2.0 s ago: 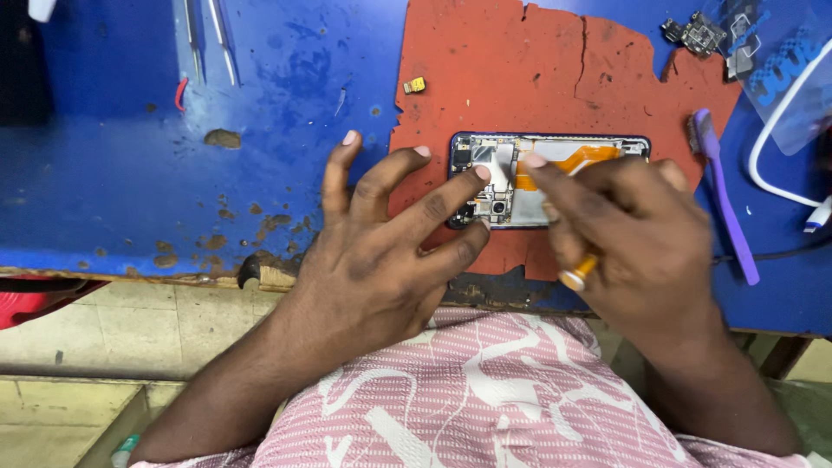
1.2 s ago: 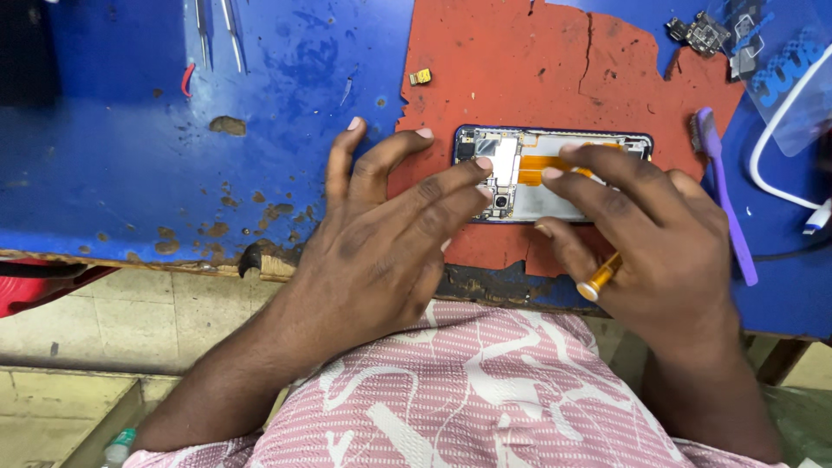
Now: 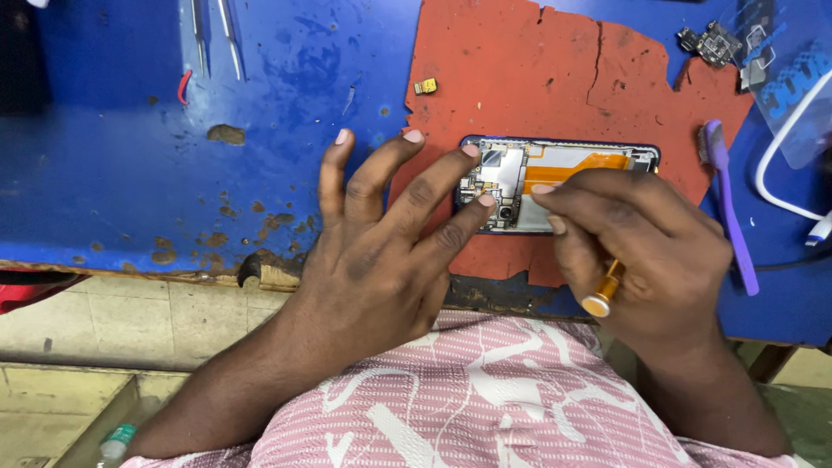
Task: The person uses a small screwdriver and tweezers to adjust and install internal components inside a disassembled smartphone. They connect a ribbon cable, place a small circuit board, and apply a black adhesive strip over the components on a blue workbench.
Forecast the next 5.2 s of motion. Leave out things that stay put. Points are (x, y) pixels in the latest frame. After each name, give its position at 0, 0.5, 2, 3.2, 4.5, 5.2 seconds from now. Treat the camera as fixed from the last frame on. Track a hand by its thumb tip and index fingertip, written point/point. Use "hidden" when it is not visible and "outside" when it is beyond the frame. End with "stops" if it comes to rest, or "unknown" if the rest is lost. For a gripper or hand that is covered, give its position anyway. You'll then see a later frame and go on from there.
gold-handled precision tool: (611, 278) (552, 266) (579, 258) (615, 223) (681, 195) (683, 200)
left hand: (436, 250)/(478, 209) (440, 258)/(479, 215) (436, 251)/(465, 221) (437, 259)/(472, 227) (452, 245)/(470, 232) (453, 244)/(468, 240)
right hand: (555, 211)/(554, 190) (519, 237)/(498, 190) (555, 241)/(521, 198) (554, 215)/(573, 203) (610, 183)/(642, 169) (609, 186)/(641, 172)

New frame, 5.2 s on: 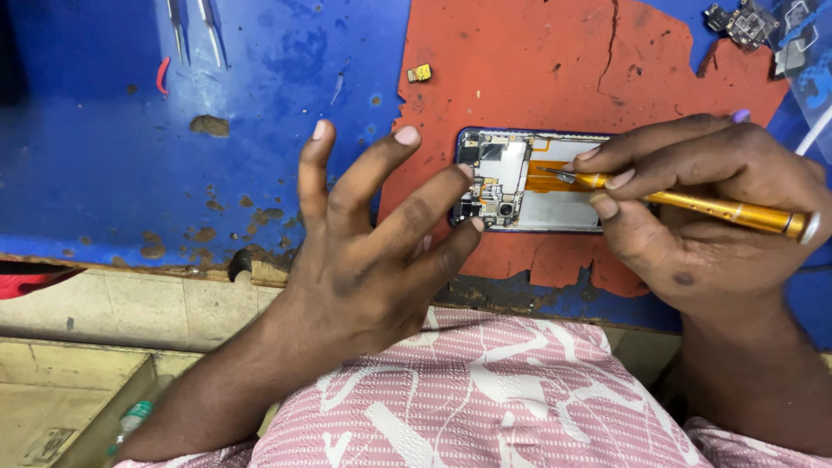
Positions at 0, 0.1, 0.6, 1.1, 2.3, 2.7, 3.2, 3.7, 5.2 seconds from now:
gold-handled precision tool: (682, 200) (681, 204) (704, 200) (684, 204) (805, 182) (701, 192) (630, 292) (595, 296) (556, 252)
small camera module with gold connector: (420, 74) (420, 74) (420, 74) (420, 74) hidden hidden (514, 209) (519, 224) (498, 201)
left hand: (446, 243)/(461, 239) (449, 251)/(464, 241) (420, 244)/(449, 243) (441, 252)/(461, 239) (414, 89)/(421, 75) (496, 221)/(510, 193) (486, 208)/(517, 193) (451, 212)/(465, 173) (472, 217)/(494, 109)
right hand: (605, 185)/(638, 170) (605, 187)/(638, 172) (611, 180)/(637, 184) (607, 186)/(638, 170) (745, 173)/(708, 155) (593, 169)/(611, 147) (525, 233)/(556, 207) (526, 231)/(550, 223) (513, 214)/(520, 195)

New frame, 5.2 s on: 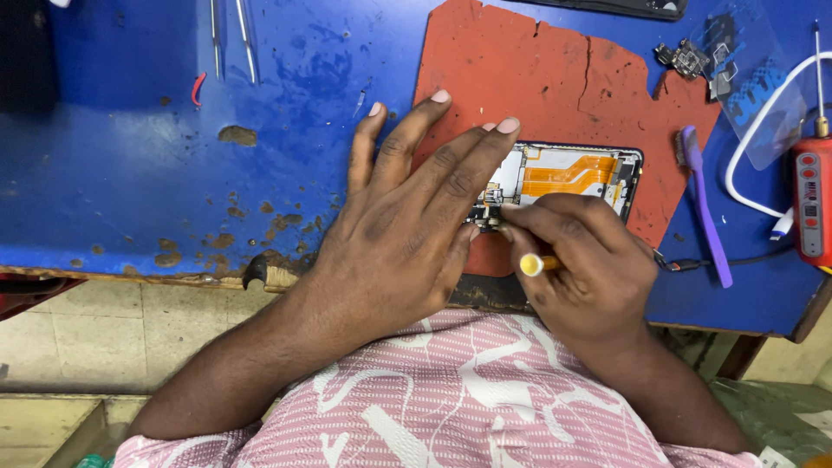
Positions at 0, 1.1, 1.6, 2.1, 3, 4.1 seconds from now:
gold-handled precision tool: (549, 263) (524, 300) (513, 290) (658, 237) (531, 293) (702, 207)
opened smartphone: (546, 187) (557, 185) (553, 183) (549, 186) (553, 189) (575, 235)
small camera module with gold connector: (494, 214) (502, 212) (502, 209) (528, 234) stops
left hand: (469, 229)/(501, 127) (472, 230)/(506, 125) (467, 223)/(503, 124) (477, 234)/(503, 132) (478, 235)/(507, 128) (488, 221)/(533, 200)
right hand: (507, 228)/(516, 209) (513, 258)/(498, 228) (513, 258)/(496, 225) (624, 203)/(631, 186) (522, 269)/(507, 226) (640, 204)/(682, 185)

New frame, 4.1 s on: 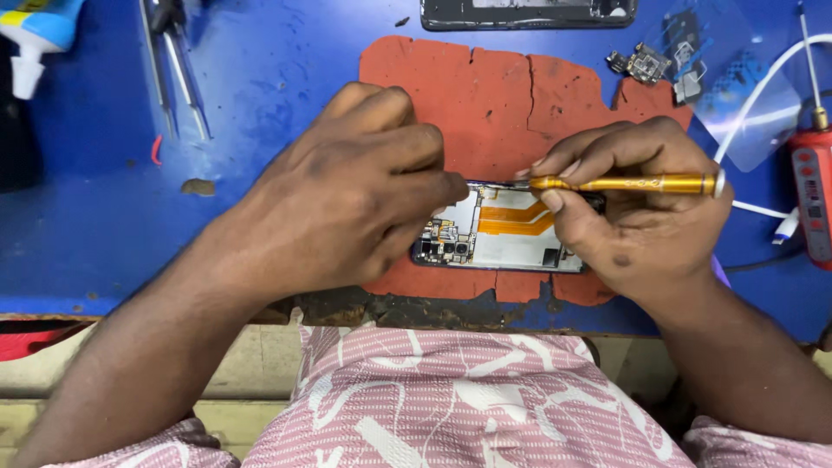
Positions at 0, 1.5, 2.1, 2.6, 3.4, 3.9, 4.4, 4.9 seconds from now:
gold-handled precision tool: (611, 183) (554, 276) (544, 278) (525, 278) (521, 275) (639, 210) (583, 223) (581, 224)
left hand: (421, 222)/(456, 198) (472, 209)/(475, 181) (472, 198)/(470, 182) (458, 190)/(467, 171) (435, 232)/(458, 200) (427, 243)/(449, 214) (432, 239)/(444, 221) (432, 242)/(452, 217)
right hand: (556, 189)/(589, 166) (523, 222)/(505, 196) (524, 218)/(503, 193) (513, 210)/(502, 191) (521, 227)/(495, 192) (598, 197)/(585, 193) (527, 222)/(552, 207) (525, 224)/(547, 207)

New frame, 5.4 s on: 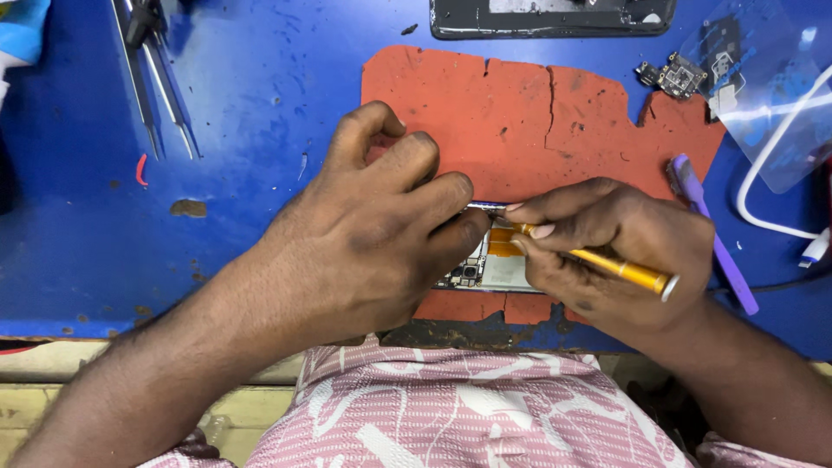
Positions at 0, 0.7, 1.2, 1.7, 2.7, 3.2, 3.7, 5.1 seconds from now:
gold-handled precision tool: (585, 255) (707, 223) (730, 204) (765, 118) (714, 129) (750, 92) hidden (597, 180)
opened smartphone: (519, 250) (520, 250) (520, 245) (507, 234) (507, 219) (507, 217) (503, 213) (494, 212)
left hand: (445, 255)/(456, 228) (437, 261)/(473, 227) (456, 252)/(471, 221) (445, 277)/(492, 208) (428, 267)/(434, 222) (430, 262)/(433, 218) (429, 255)/(420, 154) unknown
right hand: (527, 248)/(556, 232) (611, 197)/(660, 188) (654, 180)/(686, 177) (738, 136)/(735, 121) (714, 148)/(723, 122) (748, 125)/(747, 99) (746, 114)/(735, 100) (572, 152)/(557, 136)

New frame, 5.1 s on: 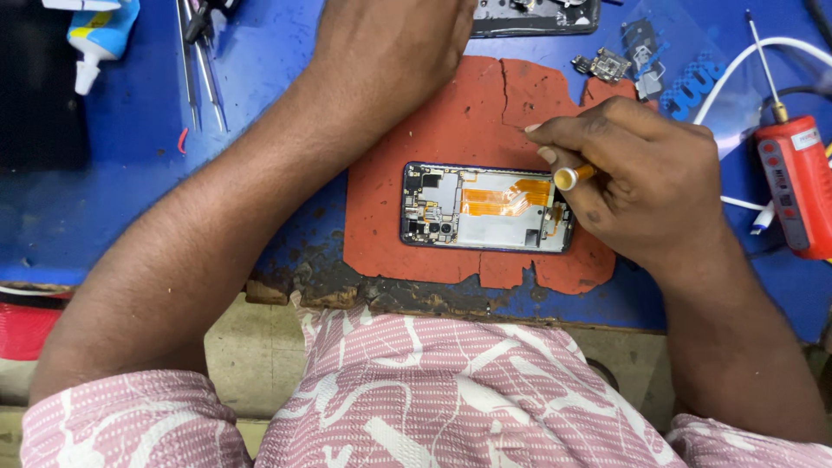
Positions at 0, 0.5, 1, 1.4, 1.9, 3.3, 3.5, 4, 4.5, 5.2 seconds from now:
gold-handled precision tool: (581, 173) (600, 155) (646, 131) (625, 144) (588, 165) (444, 186) (451, 170) (517, 202) (477, 243) (474, 250)
opened smartphone: (487, 208) (487, 208) (487, 208) (487, 208) (487, 208) (502, 201) (505, 201) (505, 201) (508, 204) (498, 208)
small orange flex circuit: hidden hidden hidden (522, 157) (500, 183) hidden (432, 204) (433, 206) hidden hidden
right hand: (558, 149)/(544, 132) (563, 136)/(564, 117) (570, 126)/(567, 119) (554, 142)/(559, 148) (522, 175)/(527, 173) (445, 203)/(446, 179) (450, 183)/(446, 160) (481, 197)/(468, 172) (466, 242)/(439, 198) (468, 244)/(436, 201)

